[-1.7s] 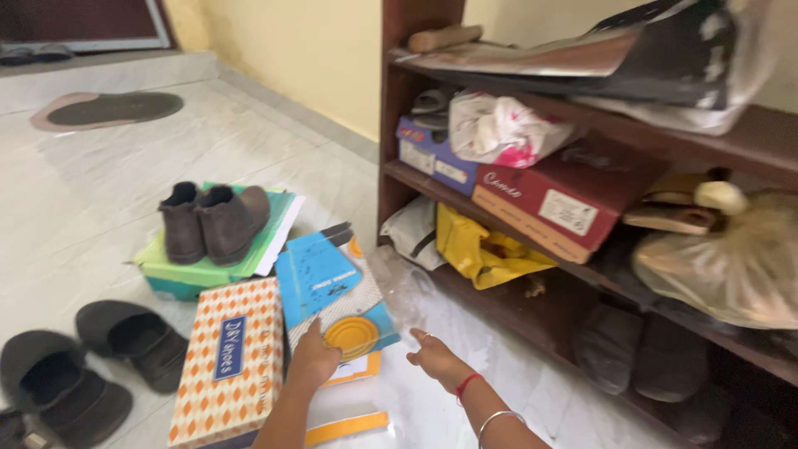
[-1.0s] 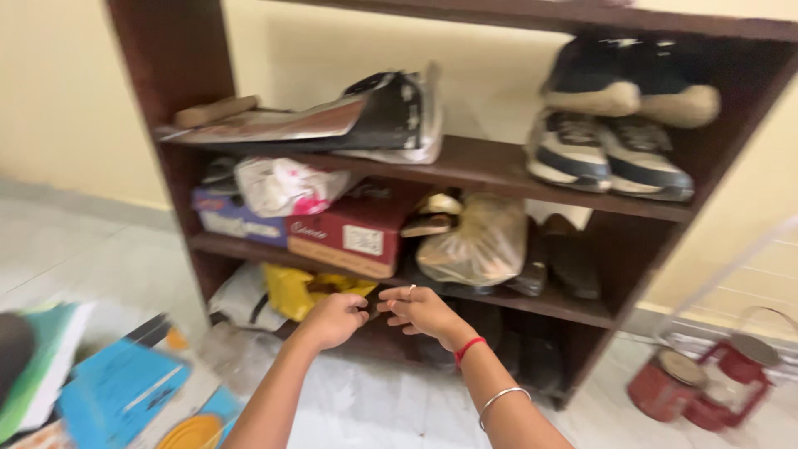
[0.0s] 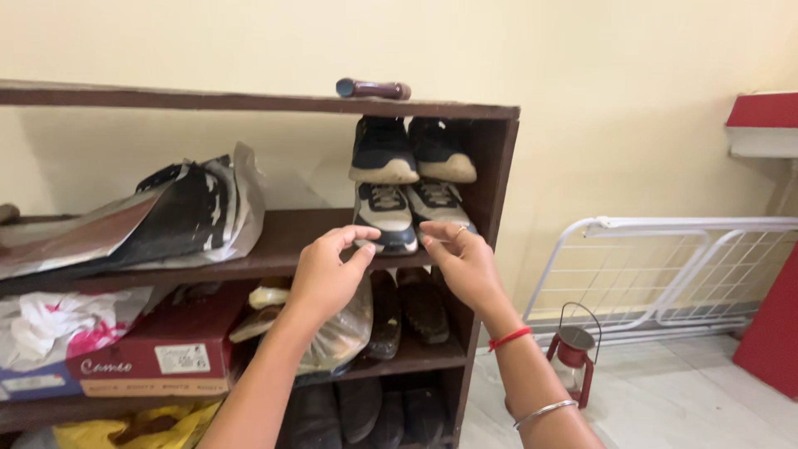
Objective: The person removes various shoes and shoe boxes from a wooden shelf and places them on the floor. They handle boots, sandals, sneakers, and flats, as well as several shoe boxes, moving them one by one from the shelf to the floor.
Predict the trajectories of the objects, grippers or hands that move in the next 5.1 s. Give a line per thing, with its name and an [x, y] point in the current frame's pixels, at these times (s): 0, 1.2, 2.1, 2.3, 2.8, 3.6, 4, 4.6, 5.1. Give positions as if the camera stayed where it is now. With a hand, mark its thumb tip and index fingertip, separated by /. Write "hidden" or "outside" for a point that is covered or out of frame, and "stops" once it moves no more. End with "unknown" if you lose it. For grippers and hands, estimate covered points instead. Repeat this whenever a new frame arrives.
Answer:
navy blue sneaker: [382, 150] [361, 160] [126, 302] outside outside hidden hidden hidden hidden
navy blue sneaker: [440, 150] [430, 159] [206, 305] [96, 386] outside outside outside stops
left hand: [371, 249]/[373, 232] [344, 205]/[347, 182] [82, 377]/[82, 334] outside outside outside outside [274, 380]/[272, 355] [394, 283]/[383, 251]
right hand: [426, 241]/[423, 225] [444, 209]/[434, 183] [217, 369]/[209, 320] [91, 409]/[116, 350] outside outside outside [318, 354]/[327, 299] [435, 267]/[463, 235]

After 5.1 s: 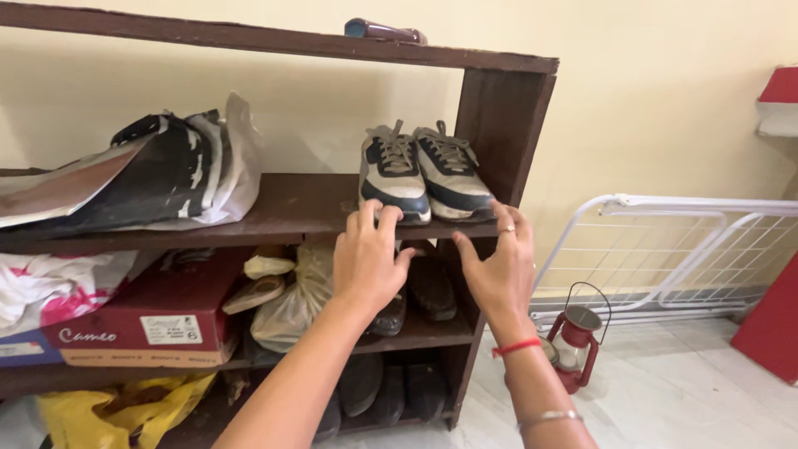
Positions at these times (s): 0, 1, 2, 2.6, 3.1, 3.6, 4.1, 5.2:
white and navy sneaker: [394, 175] [379, 215] [342, 366] outside outside outside outside hidden
white and navy sneaker: [451, 175] [466, 226] [403, 435] outside outside outside outside hidden
left hand: [410, 253]/[399, 217] [350, 305]/[368, 257] [312, 387]/[331, 356] outside outside outside outside [277, 409]/[283, 394]
right hand: [457, 237]/[492, 202] [425, 328]/[445, 272] [400, 404]/[415, 370] outside outside outside outside [350, 406]/[340, 383]

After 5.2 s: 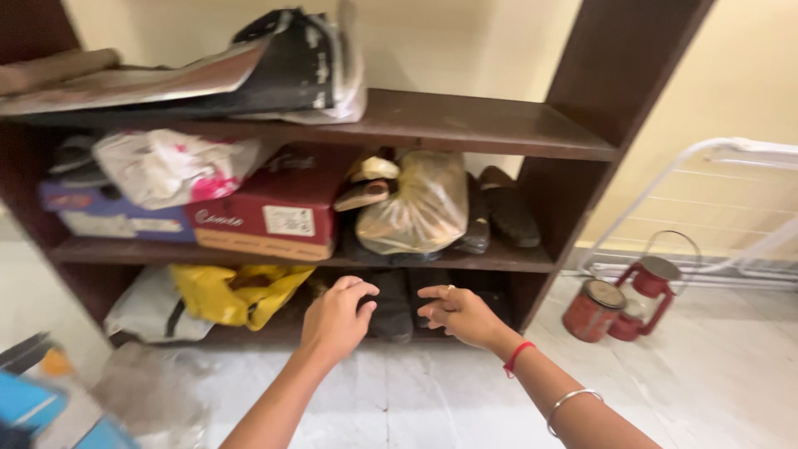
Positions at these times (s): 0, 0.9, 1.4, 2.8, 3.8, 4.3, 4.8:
knotted translucent plastic bag of footwear: [415, 206] [428, 207] [445, 224] [542, 436] stops
tan sandal with orange strap: [362, 195] [362, 195] [362, 195] [362, 195] [362, 195] [368, 222] [508, 294]
left hand: [371, 305]/[374, 294] [452, 211]/[415, 196] [431, 223]/[422, 231] [561, 373]/[567, 373] [388, 261]/[383, 240] [381, 285]/[374, 277] [452, 332]/[441, 323]
right hand: [433, 313]/[422, 294] [486, 283]/[477, 267] [486, 277]/[480, 269] [610, 421]/[574, 381] [478, 323]/[458, 306] [462, 331]/[447, 318] [517, 386]/[509, 380]

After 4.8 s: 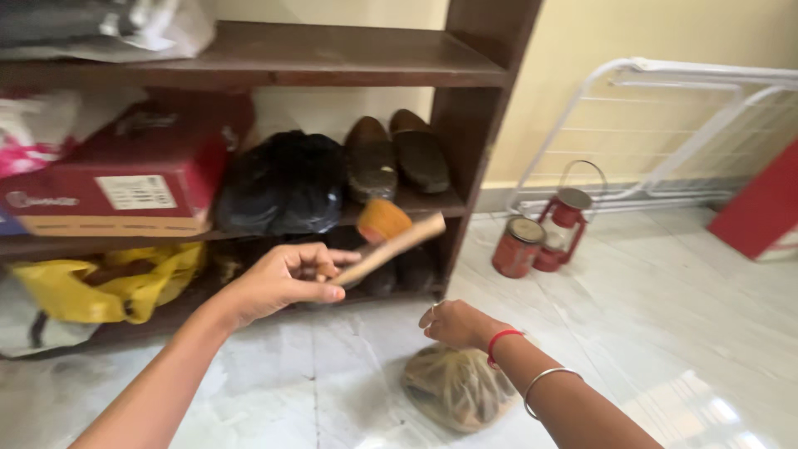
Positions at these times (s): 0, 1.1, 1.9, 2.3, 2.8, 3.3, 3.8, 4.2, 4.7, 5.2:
knotted translucent plastic bag of footwear: [458, 387] [532, 379] [524, 373] stops
tan sandal with orange strap: [389, 242] [494, 338] [462, 332] stops
knotted black plastic bag: [283, 185] [283, 185] [283, 185] [283, 185] [271, 188] [283, 214] [293, 230] [306, 269] [363, 398] [390, 362]
left hand: [333, 293]/[320, 285] [482, 384]/[480, 371] [349, 296]/[361, 274] [283, 248]/[275, 215] [293, 237]/[297, 224] [329, 270]/[324, 251] [289, 243]/[273, 226] [294, 271]/[237, 231] [315, 384]/[307, 386] [369, 307]/[373, 308]
right hand: [430, 335]/[424, 330] [512, 432]/[524, 377] [411, 336]/[419, 293] [347, 304]/[355, 262] [336, 306]/[342, 277] [350, 240]/[335, 258] [338, 263]/[333, 255] [349, 320]/[348, 299] [420, 407]/[418, 405] [423, 313]/[425, 294]

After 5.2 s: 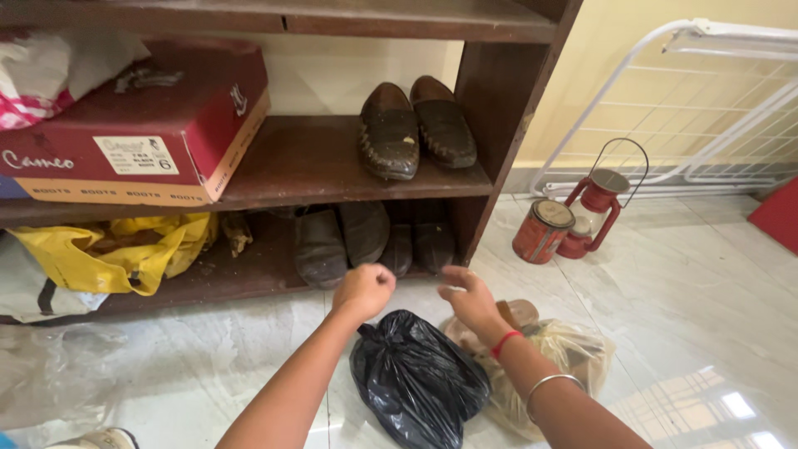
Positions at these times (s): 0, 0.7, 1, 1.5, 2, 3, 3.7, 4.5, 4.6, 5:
brown woven loafer: [389, 131] [389, 131] [384, 123] [376, 142] [382, 141] [387, 148] [391, 192] [374, 334] [385, 335] [392, 332]
brown woven loafer: [443, 122] [443, 122] [438, 114] [438, 147] [443, 152] [447, 180] [442, 260] [445, 288] stops
left hand: [388, 283]/[391, 284] [385, 192]/[389, 182] [390, 191]/[387, 176] [385, 210]/[373, 202] [405, 187]/[385, 172] [381, 224]/[385, 199] [388, 225]/[381, 211] [366, 340]/[377, 319] [375, 343]/[387, 325] [381, 329]/[393, 307]
right hand: [444, 292]/[447, 272] [455, 190]/[450, 171] [458, 187]/[455, 181] [434, 218]/[432, 212] [427, 199]/[467, 182] [424, 260]/[443, 225] [436, 260]/[434, 231] [458, 300]/[458, 287] [462, 300]/[463, 288] [455, 315]/[451, 299]

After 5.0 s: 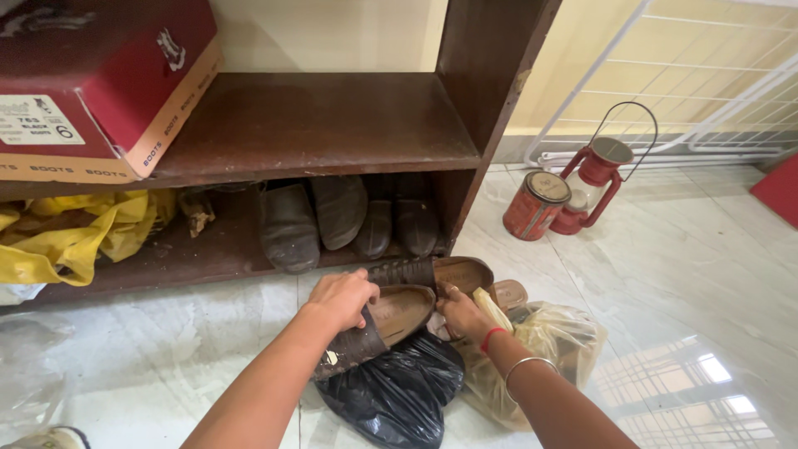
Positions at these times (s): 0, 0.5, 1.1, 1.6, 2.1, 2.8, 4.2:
brown woven loafer: [372, 329] [363, 339] [305, 363] [346, 365] [354, 382] [359, 364] [359, 364]
brown woven loafer: [430, 274] [428, 284] [421, 308] [435, 322] [417, 343] [423, 336] [423, 336]
left hand: [359, 326]/[372, 301] [355, 340]/[357, 319] [309, 343]/[305, 331] [344, 341]/[339, 335] [329, 342]/[320, 323] [282, 327]/[279, 306] [296, 282]/[303, 247]
right hand: [443, 304]/[439, 286] [440, 309]/[431, 297] [419, 323]/[427, 307] [410, 330]/[417, 335] [402, 306]/[412, 305] [349, 292]/[352, 287] [345, 286]/[349, 270]

